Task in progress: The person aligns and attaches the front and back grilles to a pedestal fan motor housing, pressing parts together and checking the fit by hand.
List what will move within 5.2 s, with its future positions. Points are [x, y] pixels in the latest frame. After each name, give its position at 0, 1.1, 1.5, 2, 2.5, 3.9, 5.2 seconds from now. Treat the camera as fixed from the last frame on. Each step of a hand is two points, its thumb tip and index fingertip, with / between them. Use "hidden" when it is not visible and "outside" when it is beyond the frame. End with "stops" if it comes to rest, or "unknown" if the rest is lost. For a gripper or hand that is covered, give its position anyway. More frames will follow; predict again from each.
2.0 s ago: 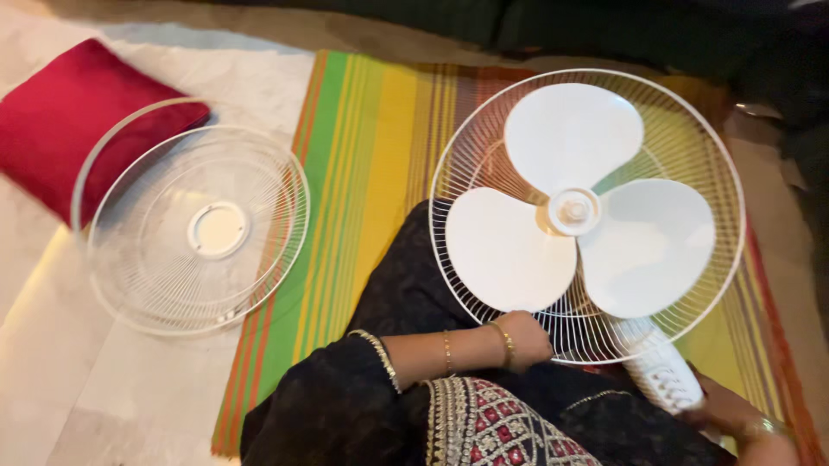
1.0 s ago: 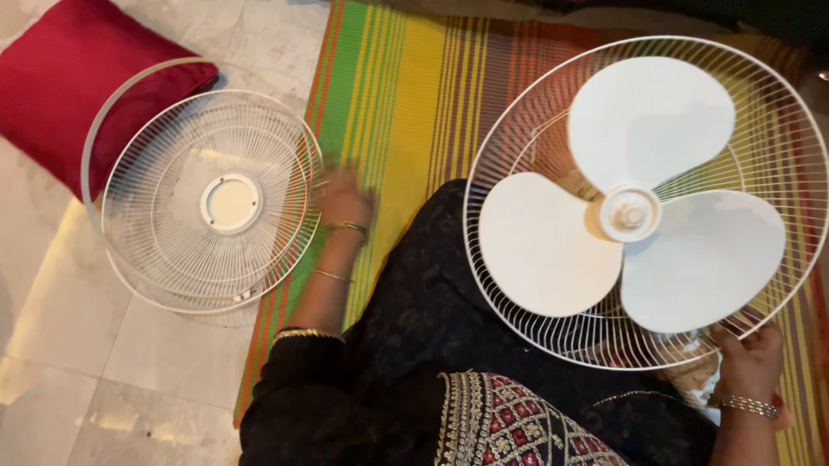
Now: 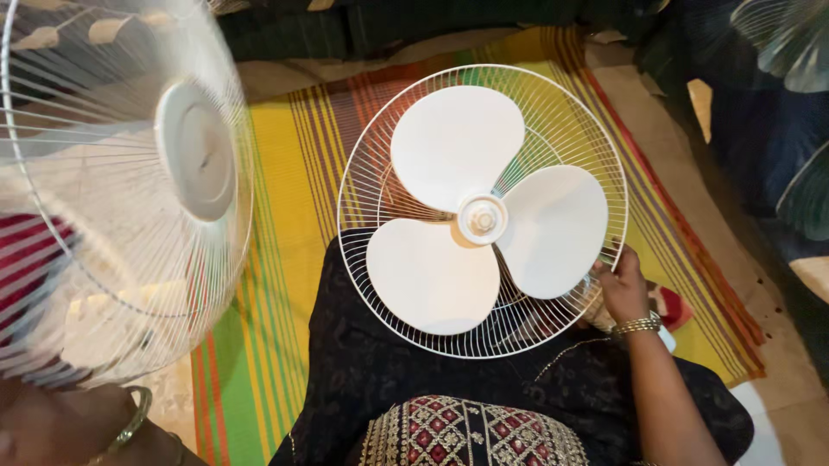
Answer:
white wire front grille with logo cap: [194, 150] [479, 220] [479, 218] [484, 229] [479, 255] [479, 255] [486, 217]
white plastic rim ring: [91, 168] [231, 218] [219, 212] [234, 223] [197, 165] [466, 251] [480, 193]
left hand: [105, 311]/[98, 289] [311, 217]/[313, 219] [318, 218]/[319, 222] [317, 223]/[318, 219] [256, 198]/[264, 191] [332, 251]/[322, 233] [337, 215]/[325, 200]
right hand: [597, 262]/[615, 243] [624, 224]/[628, 216] [616, 223]/[619, 214] [620, 222]/[624, 213] [610, 223]/[625, 212] [615, 239]/[617, 248] [635, 195]/[625, 194]

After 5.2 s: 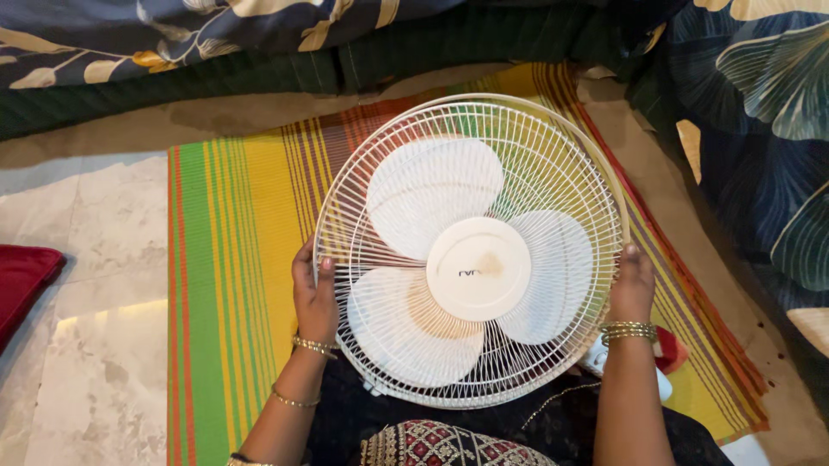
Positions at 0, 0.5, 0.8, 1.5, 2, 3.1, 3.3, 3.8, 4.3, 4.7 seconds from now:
white wire front grille with logo cap: [478, 268] [477, 282] [472, 286] [472, 279] [470, 286] [470, 294] stops
white plastic rim ring: [471, 250] [467, 264] [464, 267] [465, 270] [462, 275] stops
left hand: [327, 259]/[317, 241] [321, 275]/[314, 257] [312, 279]/[310, 267] [314, 223]/[315, 221] [338, 187]/[333, 187] [372, 151]/[370, 149] [372, 151]/[370, 147] [368, 153]/[368, 148] [372, 155]/[370, 149] [341, 190]/[346, 170]
right hand: [632, 247]/[622, 244] [627, 250]/[617, 252] [622, 250]/[610, 249] [619, 247]/[610, 246] [619, 246]/[607, 246] stops

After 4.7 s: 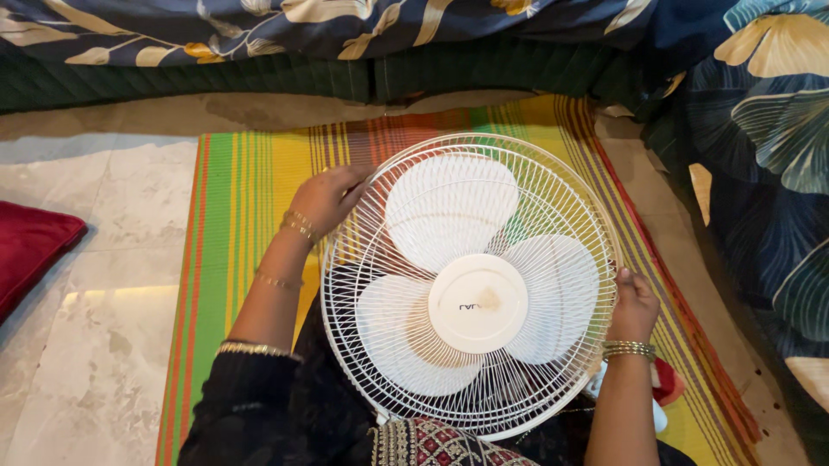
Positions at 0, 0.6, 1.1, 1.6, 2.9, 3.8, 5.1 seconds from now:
white three-blade fan with rear grille: [475, 280] [489, 275] [507, 246] [511, 218] [476, 221] [472, 246] [478, 238]
white wire front grille with logo cap: [478, 303] [499, 288] [520, 245] [528, 210] [482, 203] [480, 236] [486, 223]
white plastic rim ring: [470, 285] [493, 267] [506, 246] [501, 228] [472, 242] [464, 257] [466, 254]
left hand: [368, 186]/[374, 168] [338, 309]/[336, 284] [359, 250]/[357, 230] [377, 225]/[369, 195] [373, 324]/[373, 277] [334, 304]/[343, 291] [342, 294]/[339, 261]
right hand: [624, 270]/[615, 276] [637, 273]/[628, 271] [641, 307]/[616, 296] [603, 301]/[600, 301] [566, 359]/[591, 319] [562, 384]/[568, 372] [570, 363]/[575, 344]

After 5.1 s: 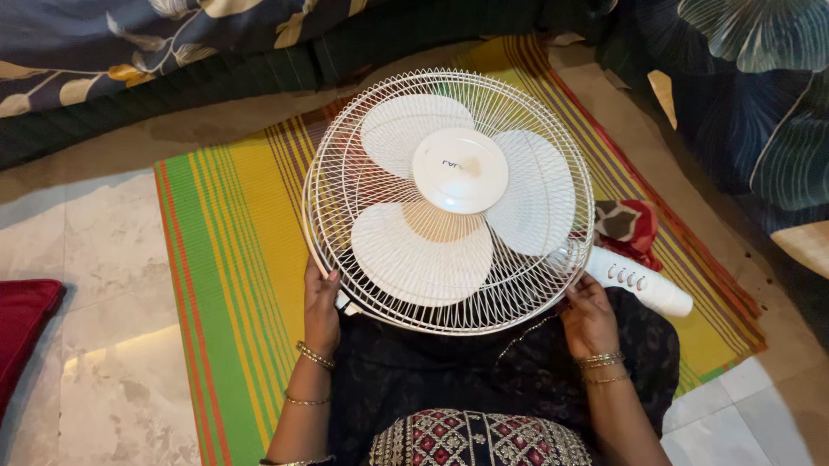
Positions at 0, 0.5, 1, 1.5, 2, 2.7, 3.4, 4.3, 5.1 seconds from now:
white wire front grille with logo cap: [460, 171] [466, 168] [456, 175] [460, 169] [464, 169] [461, 170] [451, 179] [453, 219] [450, 255]
white plastic rim ring: [448, 206] [456, 206] [452, 209] [458, 199] [469, 184] [458, 196] [465, 198] [460, 219] [449, 219]
left hand: [336, 273]/[325, 243] [348, 280]/[339, 261] [341, 286]/[328, 256] [306, 212]/[321, 203] [318, 138]/[319, 152] [319, 120]/[309, 140] [378, 82]/[352, 95] [387, 116]/[344, 117] [301, 211]/[323, 213]
right hand: [570, 286]/[572, 267] [584, 274]/[588, 255] [573, 280]/[583, 259] [568, 281]/[584, 259] [565, 284]/[582, 262] [560, 289]/[576, 267] [558, 294]/[562, 275] [589, 198]/[594, 184] [588, 200]/[586, 193]

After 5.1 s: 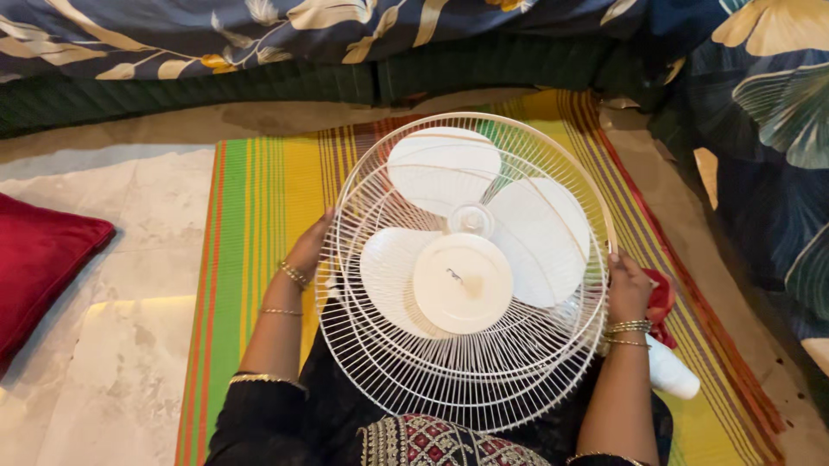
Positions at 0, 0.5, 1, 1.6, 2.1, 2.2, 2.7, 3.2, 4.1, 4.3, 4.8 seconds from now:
white three-blade fan with rear grille: [470, 221] [470, 221] [470, 221] [470, 221] [470, 221] [470, 221] [470, 221] [470, 221] [470, 221] [470, 221] [487, 197]
white wire front grille with logo cap: [462, 283] [484, 301] [497, 309] [440, 270] [453, 269] [453, 274] [299, 195] [245, 237] [272, 242] stops
white plastic rim ring: [469, 249] [476, 248] [468, 252] [460, 236] [488, 258] [493, 258] [503, 257] [503, 254] [473, 238] [480, 213] [490, 231]
left hand: [332, 212]/[352, 219] [346, 214]/[335, 212] [304, 287]/[328, 293] [271, 258]/[289, 272] [293, 286]/[314, 294] [290, 289]/[308, 300] [172, 319]/[191, 332] [192, 355]/[216, 348] [326, 253]/[321, 227] [338, 196]/[334, 176] [358, 184]/[341, 165]
right hand: [613, 258]/[612, 251] [620, 257]/[615, 251] [626, 248]/[626, 235] [596, 265]/[596, 241] [607, 269]/[605, 250] [608, 271]/[607, 254] [609, 283]/[610, 261] [606, 278]/[604, 268] [632, 230]/[636, 224] [618, 230]/[628, 223] [627, 227]/[628, 212]

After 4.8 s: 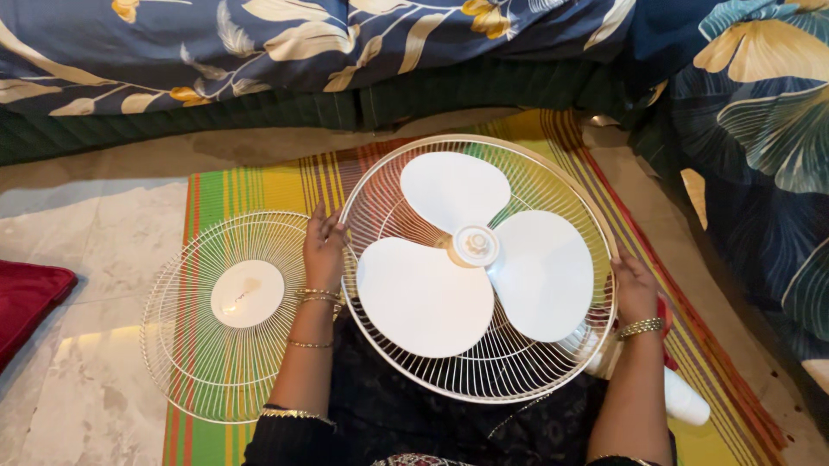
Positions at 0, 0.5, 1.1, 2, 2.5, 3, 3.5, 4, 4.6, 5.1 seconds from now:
white three-blade fan with rear grille: [475, 245] [468, 273] [467, 273] [473, 271] [472, 278] [471, 282] [472, 284] [472, 281] [469, 271] [467, 269]
white plastic rim ring: [478, 268] [472, 285] [475, 279] [472, 279] [473, 280] [468, 277] [471, 272] [472, 269] [473, 262] [473, 262]
left hand: [340, 225]/[322, 203] [329, 261]/[330, 265] [331, 246]/[333, 258] [333, 249]/[327, 250] [334, 264]/[327, 255] [329, 268]/[325, 259] [331, 303]/[323, 286] [348, 333]/[302, 302] [367, 357]/[350, 322] [373, 346]/[350, 322]
right hand: [614, 260]/[614, 243] [606, 257]/[602, 240] [601, 259]/[603, 242] [603, 257]/[604, 239] [603, 264]/[604, 261] [603, 283]/[611, 289] [587, 362]/[587, 372] [578, 362]/[581, 365] [518, 391]/[529, 377] [502, 414]/[522, 385]

